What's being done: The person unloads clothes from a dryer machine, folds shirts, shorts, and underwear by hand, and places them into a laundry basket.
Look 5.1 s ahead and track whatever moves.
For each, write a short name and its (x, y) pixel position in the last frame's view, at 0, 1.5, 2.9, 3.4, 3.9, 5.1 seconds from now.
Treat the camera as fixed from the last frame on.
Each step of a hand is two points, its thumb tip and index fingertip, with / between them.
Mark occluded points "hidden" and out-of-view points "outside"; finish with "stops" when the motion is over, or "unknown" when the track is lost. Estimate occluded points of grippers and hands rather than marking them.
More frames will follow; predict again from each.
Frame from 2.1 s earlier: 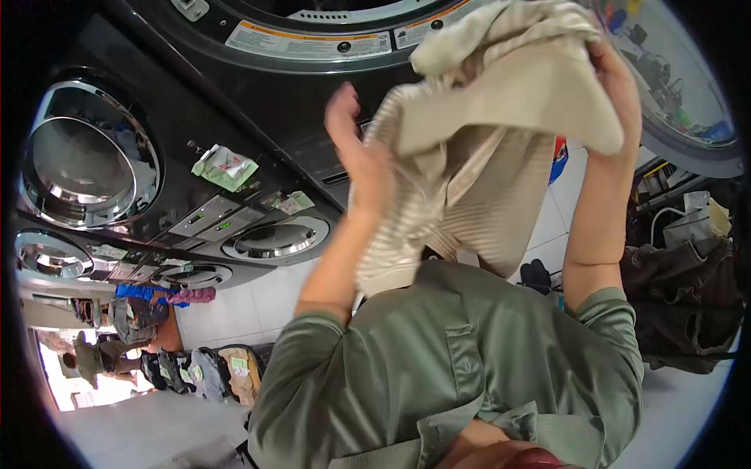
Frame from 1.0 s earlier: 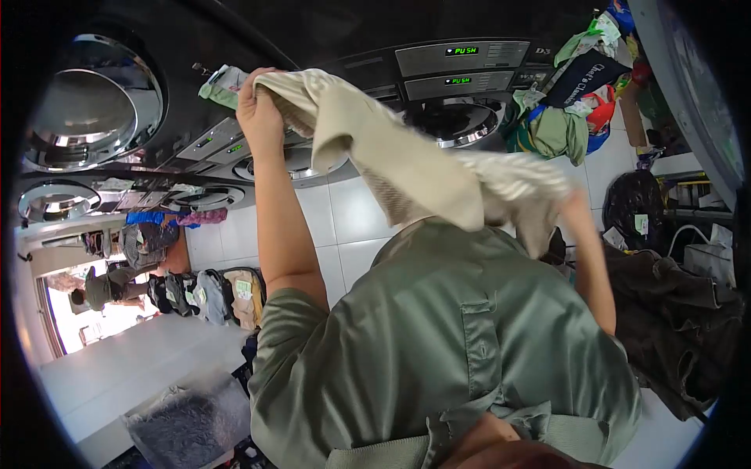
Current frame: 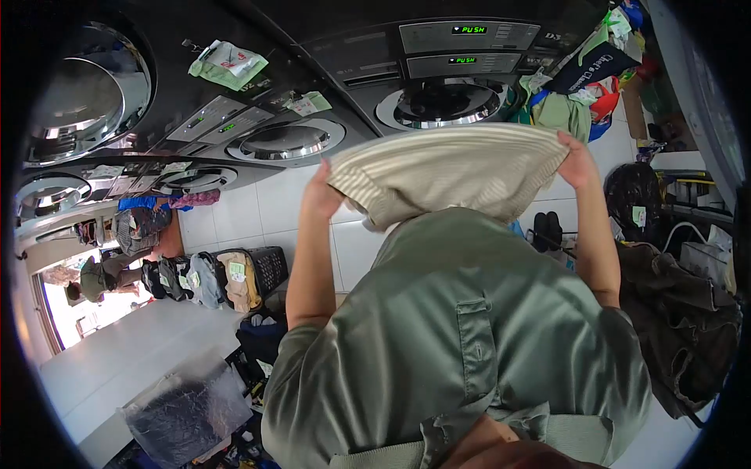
beige striped shirt: (446, 174) (421, 149) stops
navy blue cloth: hidden hidden hidden outside outside (454, 158)
left hand: (322, 158)/(349, 155) (402, 138)/(392, 131) outside unknown
right hand: (557, 132)/(540, 132) (435, 160)/(432, 162) unknown

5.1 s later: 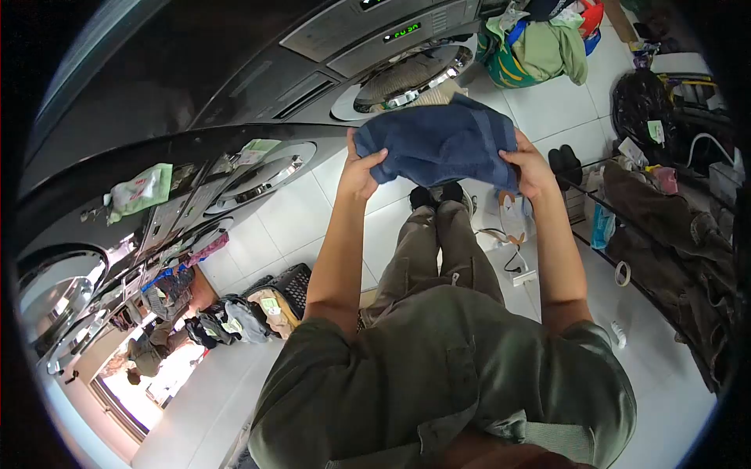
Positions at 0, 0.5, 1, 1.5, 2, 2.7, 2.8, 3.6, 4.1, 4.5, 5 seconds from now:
navy blue cloth: (439, 143) (461, 124) stops
left hand: (386, 155)/(354, 131) (395, 187)/(373, 164) (325, 246)/(317, 234) (303, 236)/(300, 229) (292, 277)/(295, 276) (285, 215)/(286, 212) (292, 205)/(291, 201) unknown
right hand: (502, 153)/(497, 125) (503, 212)/(510, 207) (452, 233)/(458, 231) (452, 261)/(457, 263) (356, 166)/(364, 160) (459, 262)/(468, 262) (467, 257)/(470, 257) unknown

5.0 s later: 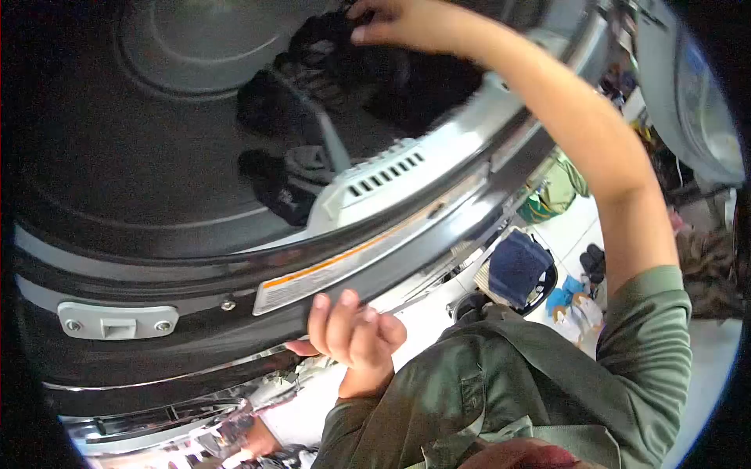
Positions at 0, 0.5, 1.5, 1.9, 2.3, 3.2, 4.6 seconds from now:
plaid shorts: (311, 73) (311, 73) (303, 65) (302, 40) (636, 153) (548, 248) (511, 268)
left hand: (377, 311)/(371, 316) (431, 253)/(398, 246) (423, 275)/(406, 274) (412, 275)/(404, 277) (668, 203)/(681, 153) (538, 234)/(543, 228) (569, 268)/(573, 242)
right hand: (360, 30)/(358, 20) (582, 207)/(581, 194) (314, 56)/(304, 50) outside (713, 199)/(703, 128) (583, 282)/(584, 274) (588, 241)/(581, 217)

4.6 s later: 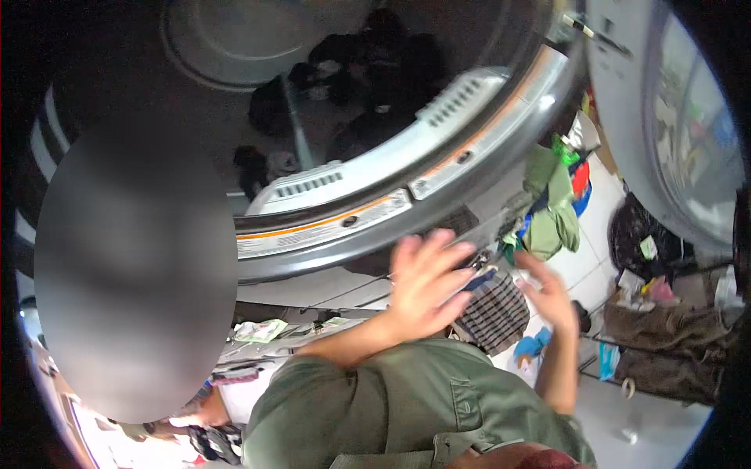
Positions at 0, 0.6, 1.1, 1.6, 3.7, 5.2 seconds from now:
dark gray underwear: hidden (325, 63) (292, 78) (209, 127) (309, 208) hidden
left hand: (460, 301)/(465, 276) (264, 293)/(225, 269) unknown
right hand: (516, 287)/(517, 262) (341, 71)/(345, 56) unknown

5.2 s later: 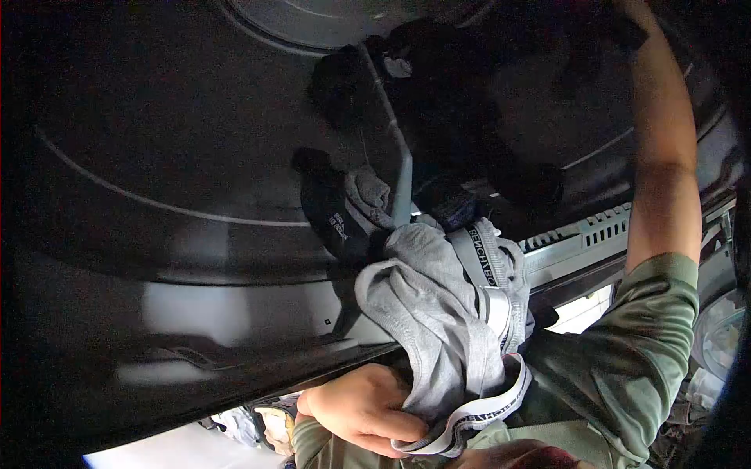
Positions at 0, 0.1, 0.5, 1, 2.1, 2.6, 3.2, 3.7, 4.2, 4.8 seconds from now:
dark gray underwear: hidden (533, 310) (532, 316) (529, 325) hidden hidden hidden (432, 439) (439, 384) (459, 407)
light gray underwear: hidden (445, 317) (451, 326) (436, 334) (433, 291) (431, 296) (435, 345) (483, 431) (458, 370) (479, 397)
black underwear: hidden hidden (471, 43) (567, 38) (488, 375) (479, 387) (428, 457) (501, 398) (466, 347) (490, 381)
navy underwear with gray waistband: hidden hidden hidden hidden (445, 91) outside (636, 247) (563, 382) (524, 356) (506, 370)

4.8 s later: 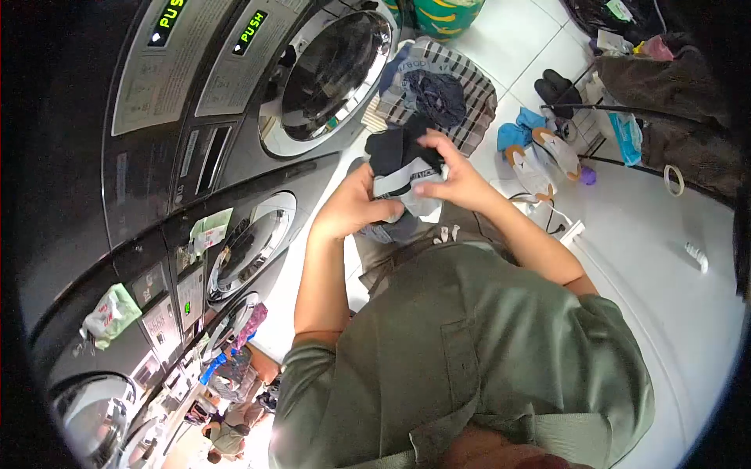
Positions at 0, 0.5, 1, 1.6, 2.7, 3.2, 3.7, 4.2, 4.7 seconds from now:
dark gray underwear: (390, 227) (405, 161) (350, 236) (371, 255) stops
light gray underwear: (407, 185) (437, 110) (388, 224) (422, 247) stops
black underwear: (399, 141) (424, 62) (461, 105) (405, 166) (436, 192) (463, 171) (433, 100) (445, 123) (442, 117)
left hand: (396, 201)/(397, 158) (391, 109)/(387, 97) (384, 271)/(391, 261) (403, 181)/(391, 170) (380, 208)/(389, 187) (378, 227)/(376, 227) (395, 126)/(375, 116) (435, 131)/(422, 108) (402, 150)/(397, 136)
right hand: (420, 190)/(421, 144) (472, 93)/(460, 85) (474, 83)/(462, 62) (434, 180)/(389, 131) (494, 188)/(478, 172) (562, 118)/(558, 104) (445, 53)/(446, 40) (426, 106)/(419, 87) (442, 148)/(441, 139)

